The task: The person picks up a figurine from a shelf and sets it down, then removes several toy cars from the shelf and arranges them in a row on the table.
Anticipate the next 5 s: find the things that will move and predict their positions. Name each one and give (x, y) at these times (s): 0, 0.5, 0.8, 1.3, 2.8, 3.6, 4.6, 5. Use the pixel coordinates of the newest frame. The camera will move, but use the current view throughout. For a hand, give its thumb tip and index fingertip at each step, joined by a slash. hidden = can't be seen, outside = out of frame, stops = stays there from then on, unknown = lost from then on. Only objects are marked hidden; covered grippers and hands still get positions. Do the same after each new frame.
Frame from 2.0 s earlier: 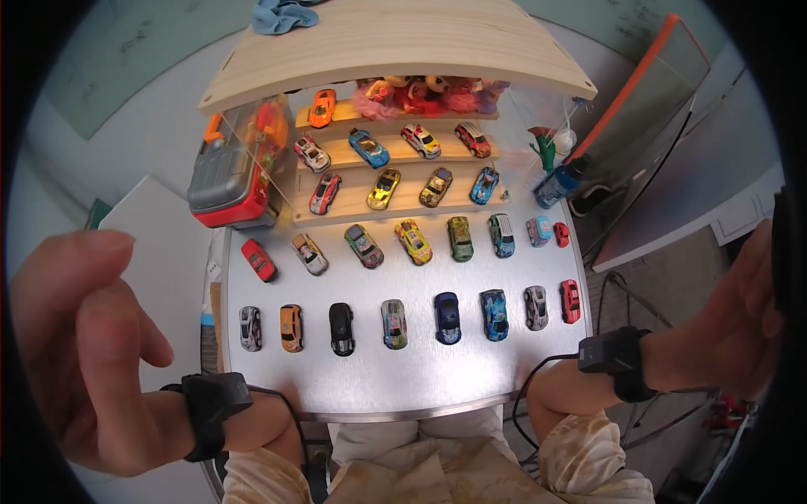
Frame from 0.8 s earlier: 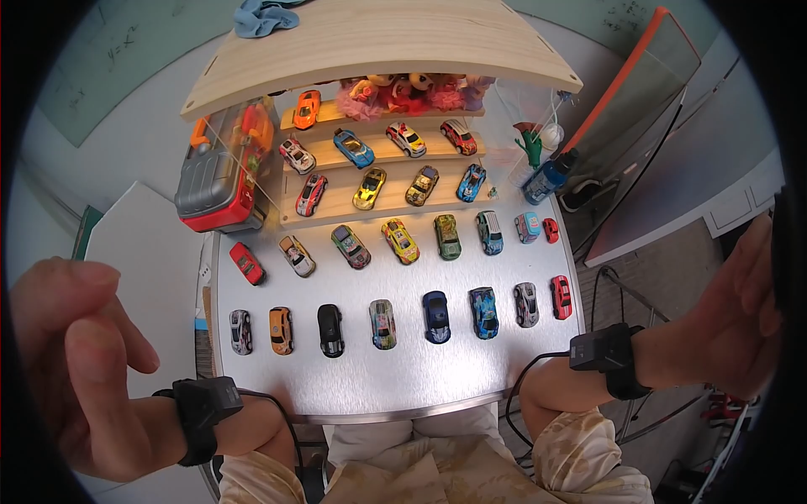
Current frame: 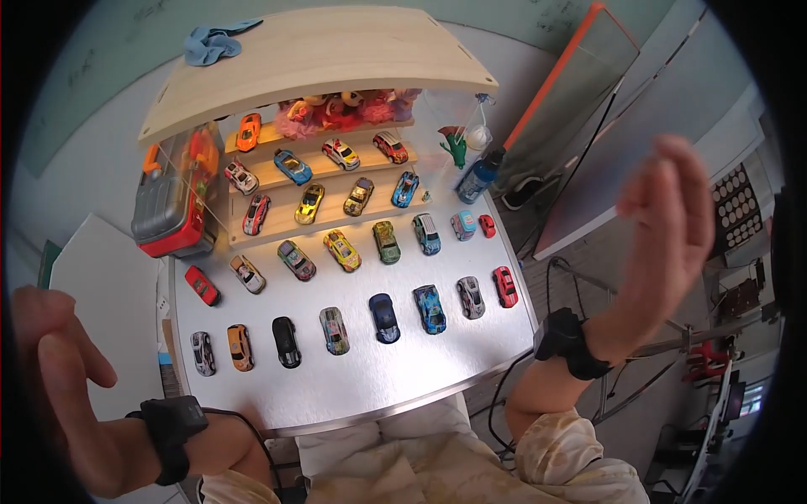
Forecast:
tiny red toy car: (487, 226) (488, 222) (494, 222) (445, 344) (435, 353) (427, 356) (494, 219) (487, 223)
left hand: (43, 319)/(60, 291) (43, 333)/(36, 299) (39, 322)/(44, 302) unknown
right hand: (658, 175)/(641, 138) (485, 235)/(485, 221) (490, 231)/(489, 215) (459, 345)/(450, 332) (449, 355)/(428, 332) (441, 363)/(421, 335) (493, 222)/(491, 208) (488, 222)/(487, 214)

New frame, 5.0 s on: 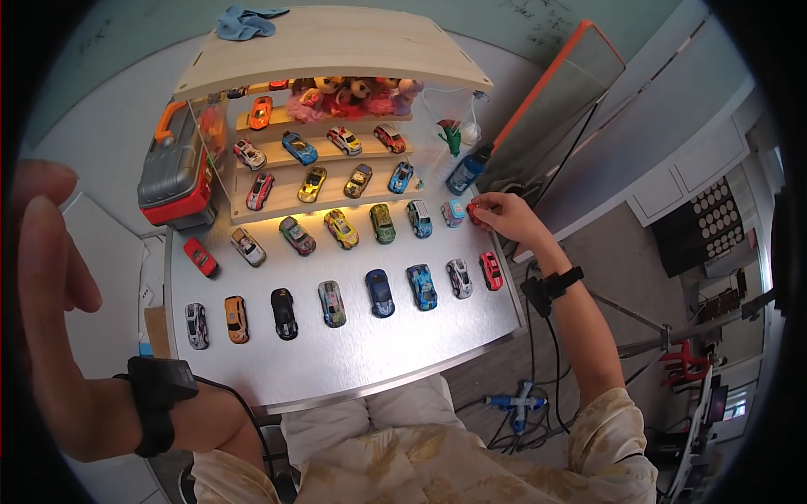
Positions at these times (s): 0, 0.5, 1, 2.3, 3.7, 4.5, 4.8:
left hand: (63, 188)/(56, 160) (63, 185)/(57, 160) (63, 187)/(58, 164) (147, 220)/(129, 223) (152, 173)/(139, 204) (125, 170)/(138, 138) (121, 173)/(139, 143)
right hand: (476, 211)/(474, 205) (477, 230)/(467, 201) (478, 227)/(473, 204) (583, 145)/(552, 144) (570, 145)/(542, 132) (570, 146)/(541, 132) (574, 143)/(544, 124)

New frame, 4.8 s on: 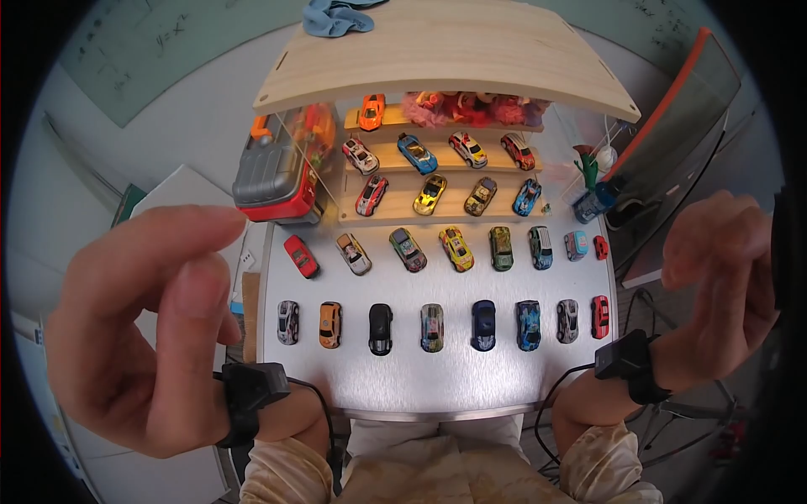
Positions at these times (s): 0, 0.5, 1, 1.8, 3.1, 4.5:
left hand: (169, 267)/(187, 218) (177, 274)/(190, 225) (180, 272)/(194, 219) (173, 265)/(186, 215) (184, 283)/(198, 230) (190, 282)/(203, 221)
right hand: (732, 273)/(711, 233) (732, 285)/(713, 263) (725, 286)/(712, 270) (719, 279)/(710, 273) (724, 279)/(707, 253) (728, 278)/(709, 248)

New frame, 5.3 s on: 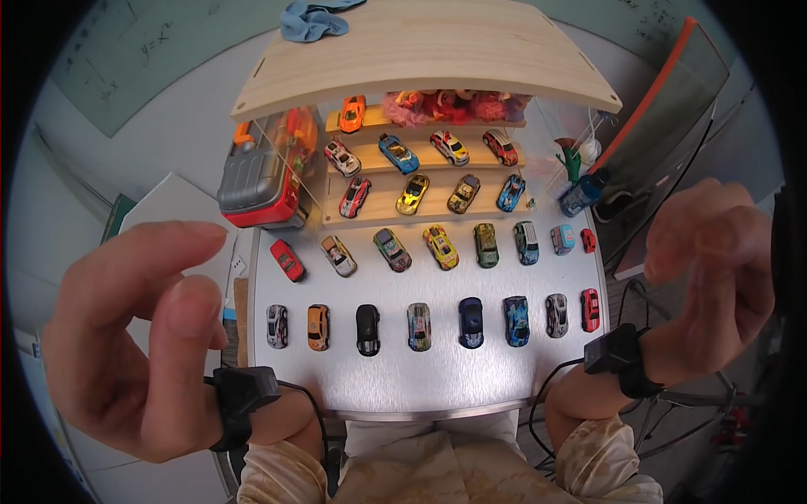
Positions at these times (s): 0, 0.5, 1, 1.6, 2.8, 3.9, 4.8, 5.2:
left hand: (167, 288)/(177, 227) (169, 290)/(181, 251) (173, 299)/(182, 267) (180, 308)/(182, 276) (187, 310)/(182, 294) (198, 315)/(174, 296) (179, 311)/(164, 289) (262, 341)/(220, 301)
right hand: (715, 264)/(691, 234) (712, 263)/(687, 234) (713, 262)/(687, 234) (713, 268)/(686, 236) (724, 266)/(707, 237) (724, 287)/(711, 229) (727, 298)/(702, 252) (734, 291)/(714, 239)

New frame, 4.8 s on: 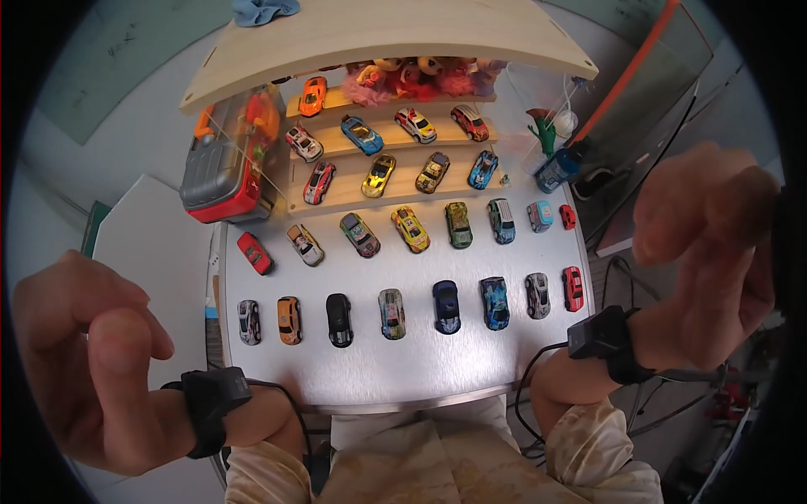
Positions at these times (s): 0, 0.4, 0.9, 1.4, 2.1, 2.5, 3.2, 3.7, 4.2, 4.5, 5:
left hand: (114, 316)/(107, 295) (194, 343)/(138, 303) (219, 347)/(159, 301) (281, 343)/(263, 348) (456, 355)/(475, 310) (483, 350)/(507, 304) (537, 336)/(562, 296) (546, 322)/(570, 288) (552, 326)/(573, 288) (566, 324)/(588, 279) (575, 317)/(593, 278)
right hand: (733, 280)/(702, 224) (740, 271)/(717, 209) (738, 243)/(706, 191) (761, 204)/(731, 159) (669, 189)/(646, 215) (670, 192)/(646, 212) (694, 237)/(680, 241) (693, 238)/(678, 241) (694, 241)/(680, 242) (698, 250)/(687, 254) (706, 277)/(699, 283)

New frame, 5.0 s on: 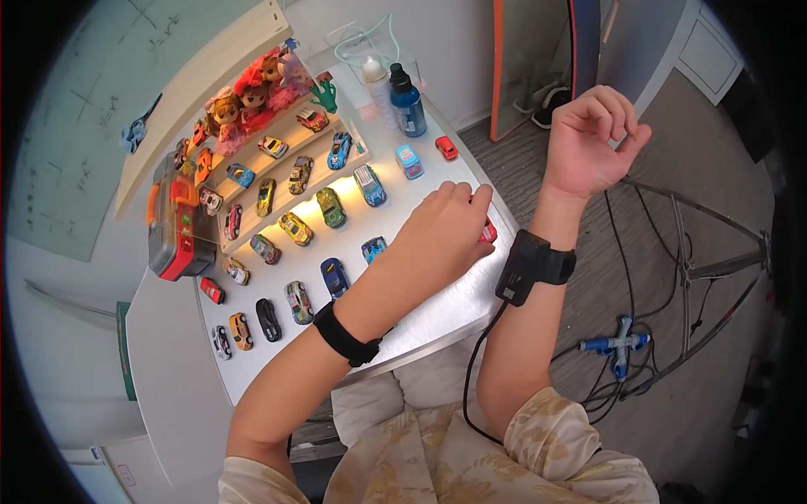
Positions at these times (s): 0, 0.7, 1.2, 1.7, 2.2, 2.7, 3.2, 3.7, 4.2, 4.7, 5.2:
white and gray patterned toy car: (221, 341) (221, 341) (221, 341) (214, 344) (205, 346) stops
left hand: (484, 249)/(483, 197) (441, 220)/(422, 155) (206, 345)/(183, 311) (223, 366)/(209, 325) (222, 366)/(205, 321) (243, 357)/(228, 309) (249, 357)/(229, 304) (268, 349)/(252, 295) (269, 349)/(253, 295) (283, 343)/(262, 284) (302, 329)/(287, 273)
right hand: (652, 124)/(636, 134) (639, 111)/(623, 123) (544, 59)/(532, 87) (531, 59)/(512, 85) (534, 59)/(514, 85) (537, 58)/(515, 85) stops

